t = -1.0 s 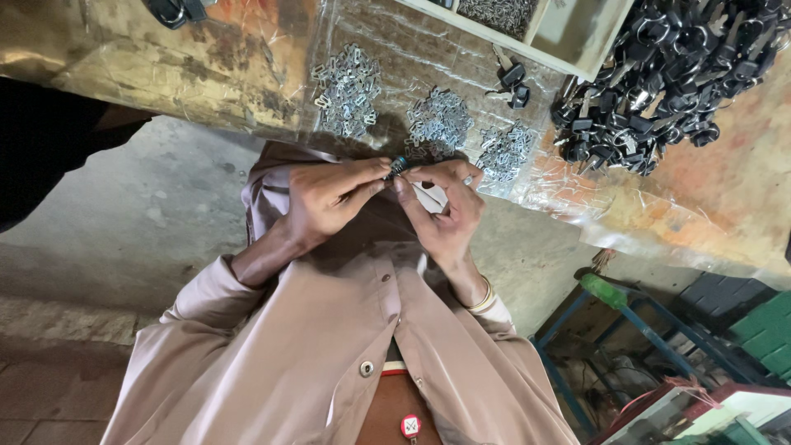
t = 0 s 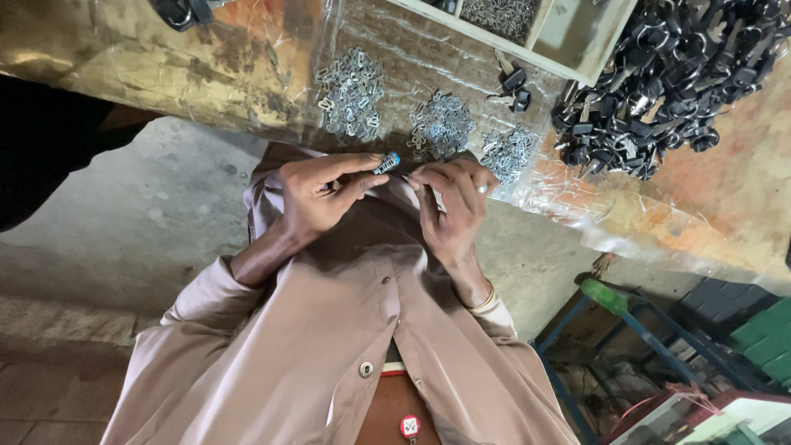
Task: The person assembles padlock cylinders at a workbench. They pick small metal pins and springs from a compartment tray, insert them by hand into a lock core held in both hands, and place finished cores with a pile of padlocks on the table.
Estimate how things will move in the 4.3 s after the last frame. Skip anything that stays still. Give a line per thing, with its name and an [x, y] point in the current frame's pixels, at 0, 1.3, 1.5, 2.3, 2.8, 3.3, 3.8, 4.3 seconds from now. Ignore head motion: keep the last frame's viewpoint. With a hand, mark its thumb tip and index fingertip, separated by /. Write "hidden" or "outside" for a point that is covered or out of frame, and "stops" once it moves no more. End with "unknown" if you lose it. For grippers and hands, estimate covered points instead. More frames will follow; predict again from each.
blue-capped lock core: [387, 163] [386, 185] [394, 181] [402, 181] [408, 194] [409, 197] [397, 175] [393, 173]
black-headed keys on a ring: [512, 85] [506, 82] [510, 82] [436, 195] [443, 205] [439, 209] [481, 183] [450, 180]
left hand: [377, 174]/[375, 155] [384, 191]/[335, 185] [391, 185]/[342, 179] [394, 180]/[344, 174] [401, 196]/[348, 189] [398, 191]/[346, 185] [384, 171]/[336, 169] [383, 170]/[333, 170]
right hand: [411, 178]/[416, 173] [492, 105]/[511, 91] [508, 87]/[532, 74] [420, 191]/[421, 169] [417, 202]/[423, 181] [425, 202]/[428, 180] [462, 182]/[491, 160] [445, 194]/[443, 180]

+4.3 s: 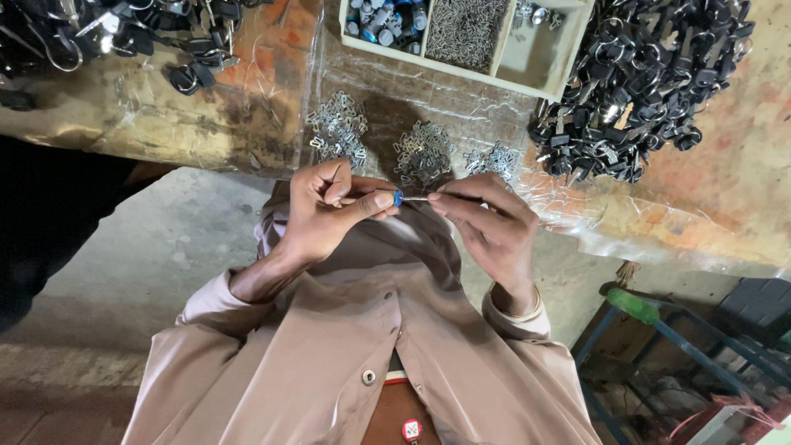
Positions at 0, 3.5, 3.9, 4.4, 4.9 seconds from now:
blue-capped lock core: hidden hidden hidden outside [457, 5]
black-headed keys on a ring: hidden [585, 156] [586, 160] [627, 142] [508, 122]
right hand: [441, 212]/[436, 200] [577, 142]/[596, 125] [578, 141]/[595, 136] [611, 133]/[611, 135] [506, 126]/[522, 128]

